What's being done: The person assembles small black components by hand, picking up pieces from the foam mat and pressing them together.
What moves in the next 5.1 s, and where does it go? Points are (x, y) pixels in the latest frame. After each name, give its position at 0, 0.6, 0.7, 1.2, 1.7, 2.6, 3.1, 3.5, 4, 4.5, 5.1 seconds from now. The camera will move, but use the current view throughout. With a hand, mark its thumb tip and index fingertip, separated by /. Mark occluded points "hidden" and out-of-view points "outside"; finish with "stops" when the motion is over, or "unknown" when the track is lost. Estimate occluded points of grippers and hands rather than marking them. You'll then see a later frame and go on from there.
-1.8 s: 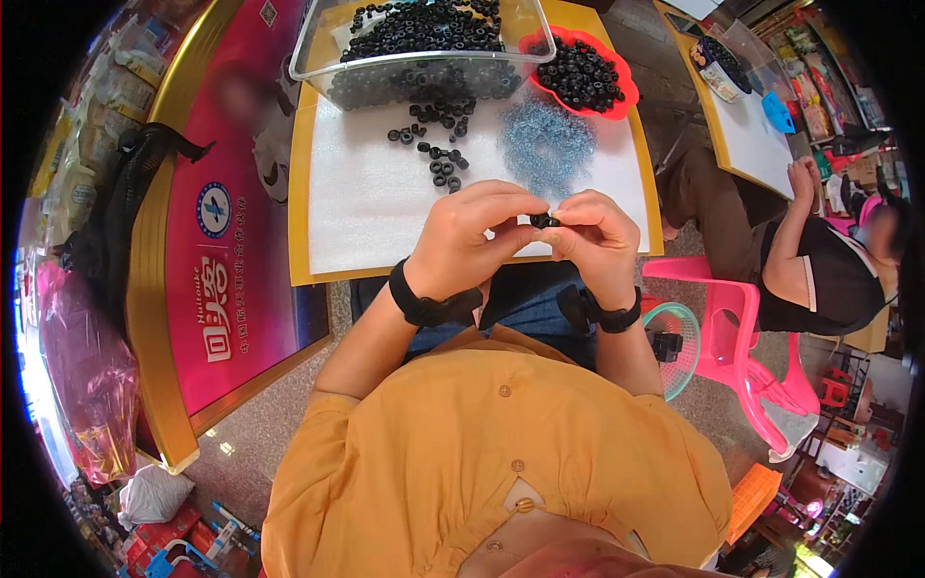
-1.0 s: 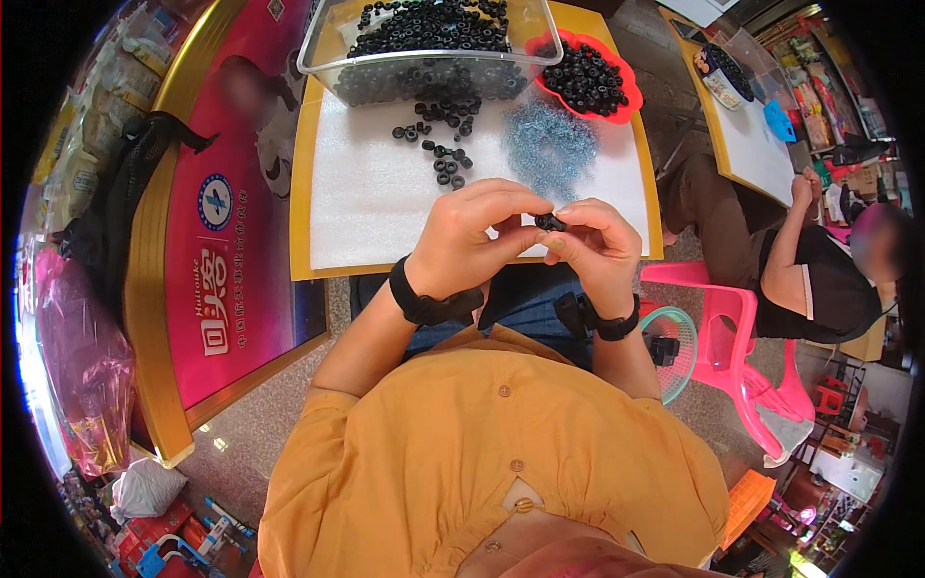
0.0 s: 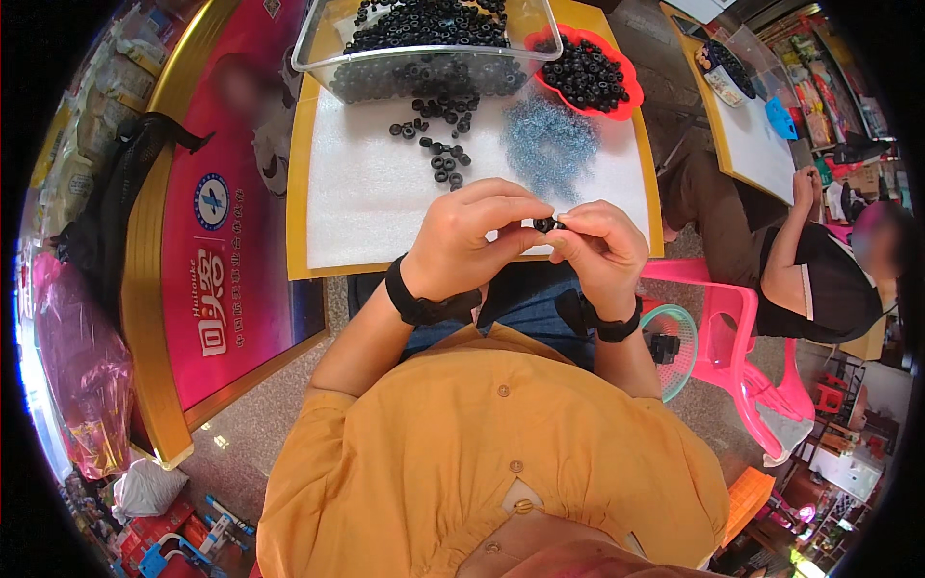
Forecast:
black plastic ring: (542, 225) (543, 227) (544, 229) (540, 224) (548, 221) (545, 221) (549, 223) (553, 222) (547, 233) (548, 246) (552, 239)
left hand: (534, 233)/(549, 208) (533, 232)/(550, 210) (535, 236)/(550, 211) (534, 233)/(545, 209) (545, 233)/(551, 205) (546, 233)/(557, 204) (548, 236)/(554, 207) (551, 237)/(559, 209) (542, 247)/(560, 215) (547, 265)/(562, 237) (550, 256)/(563, 229)
right hand: (550, 237)/(561, 219) (552, 241)/(561, 220) (556, 243)/(563, 222) (554, 232)/(558, 219) (570, 213)/(567, 210) (564, 210)/(533, 210) (572, 210)/(546, 215) (581, 217)/(540, 214) (573, 232)/(528, 218) (557, 246)/(544, 242) (580, 233)/(538, 235)

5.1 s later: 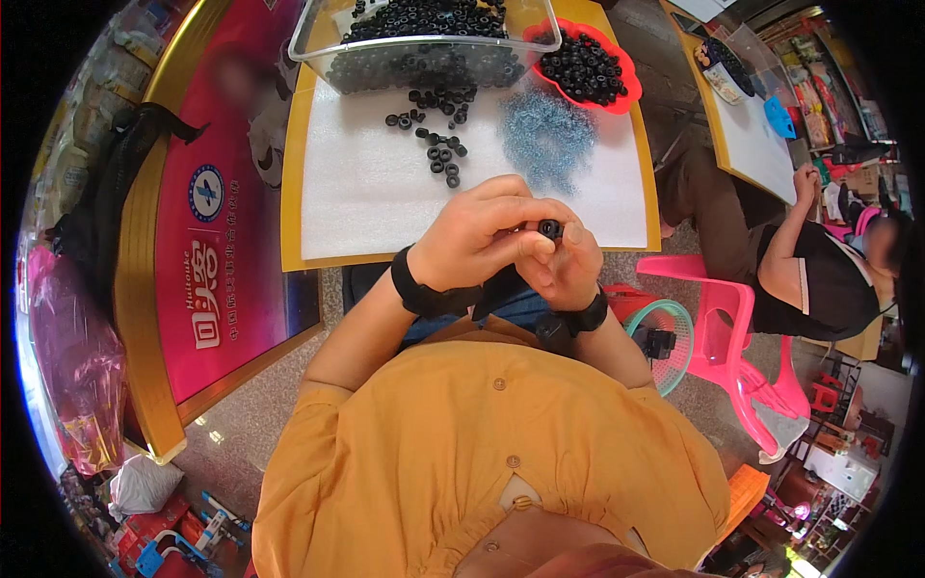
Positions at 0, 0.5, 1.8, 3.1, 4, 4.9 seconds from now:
black plastic ring: (549, 230) (558, 199) hidden hidden hidden hidden
left hand: (547, 247)/(560, 219) (544, 226)/(555, 186) (443, 131)/(443, 108) (525, 203)/(532, 180) (531, 203)/(539, 193) (530, 211)/(543, 192)
right hand: (577, 224)/(535, 226) (577, 195)/(549, 193) (483, 124)/(479, 111) (586, 172)/(587, 166) (545, 207)/(542, 189) (546, 210)/(542, 191)

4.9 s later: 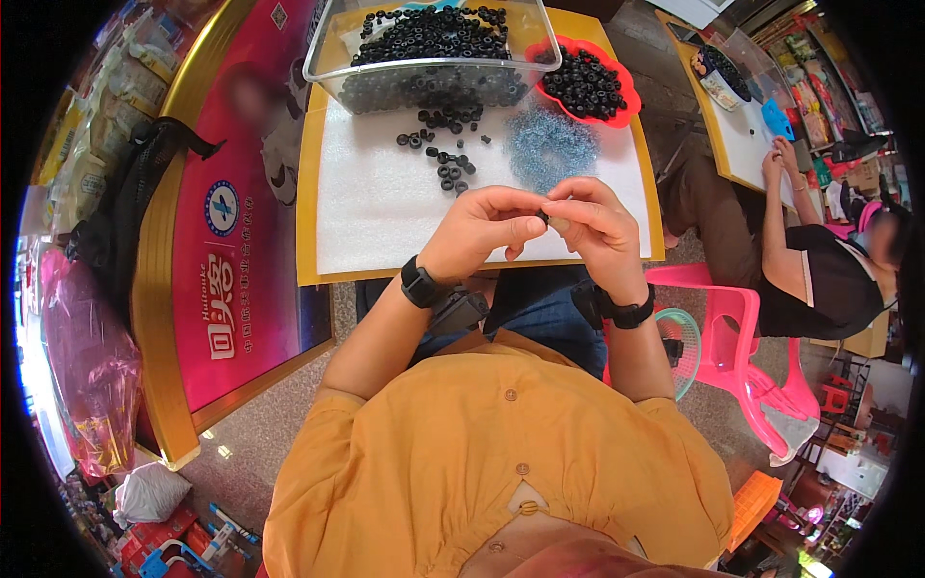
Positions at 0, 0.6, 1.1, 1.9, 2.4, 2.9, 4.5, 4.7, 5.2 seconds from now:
black plastic ring: (542, 217) (542, 213) (481, 159) (480, 156) (540, 234) (544, 242) (543, 227) (549, 220) (548, 216)
small black plastic insert: (486, 139) (486, 139) (486, 139) (527, 190) (570, 217) (570, 221) (573, 238) (564, 238) (559, 236)
left hand: (537, 225)/(549, 207) (536, 225)/(547, 207) (481, 171)/(487, 154) (479, 168)/(484, 149) (534, 252)/(548, 223) (540, 259)/(553, 230) (540, 243)/(551, 214) (544, 235)/(552, 209) (546, 231)/(554, 205)
right hand: (553, 224)/(547, 206) (553, 228)/(547, 205) (527, 156)/(521, 148) (529, 199)/(526, 183) (566, 231)/(574, 210) (563, 235)/(572, 211) (558, 248)/(579, 229) (553, 247)/(570, 229) (546, 254)/(561, 227)

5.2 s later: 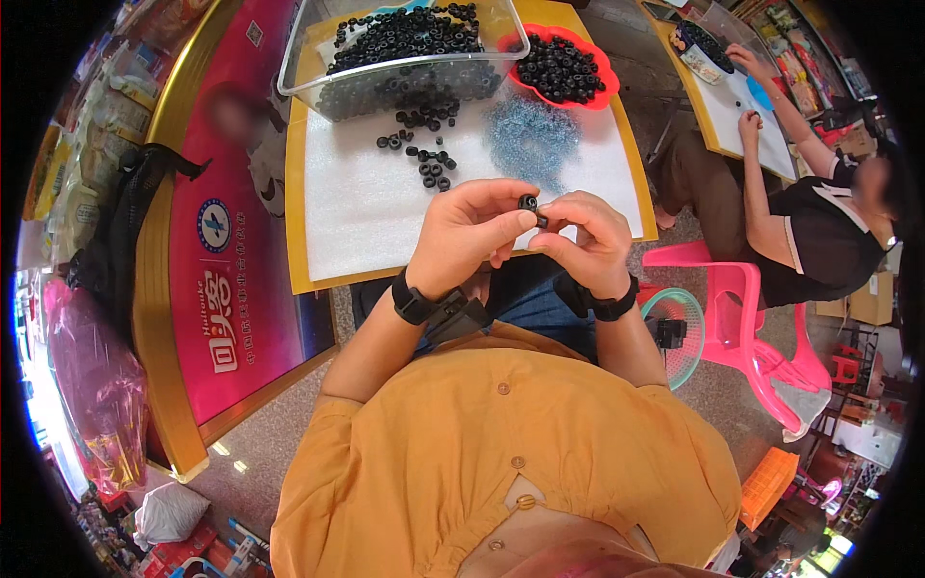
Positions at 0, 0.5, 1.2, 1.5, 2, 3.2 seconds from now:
black plastic ring: (528, 202) (527, 206) (527, 212) (526, 212) (528, 221) (543, 183)
right hand: (531, 241)/(542, 212) (548, 224)/(550, 204) (544, 220)/(548, 202) (543, 225)/(540, 206) (545, 218)/(530, 203) (546, 180)/(538, 183)

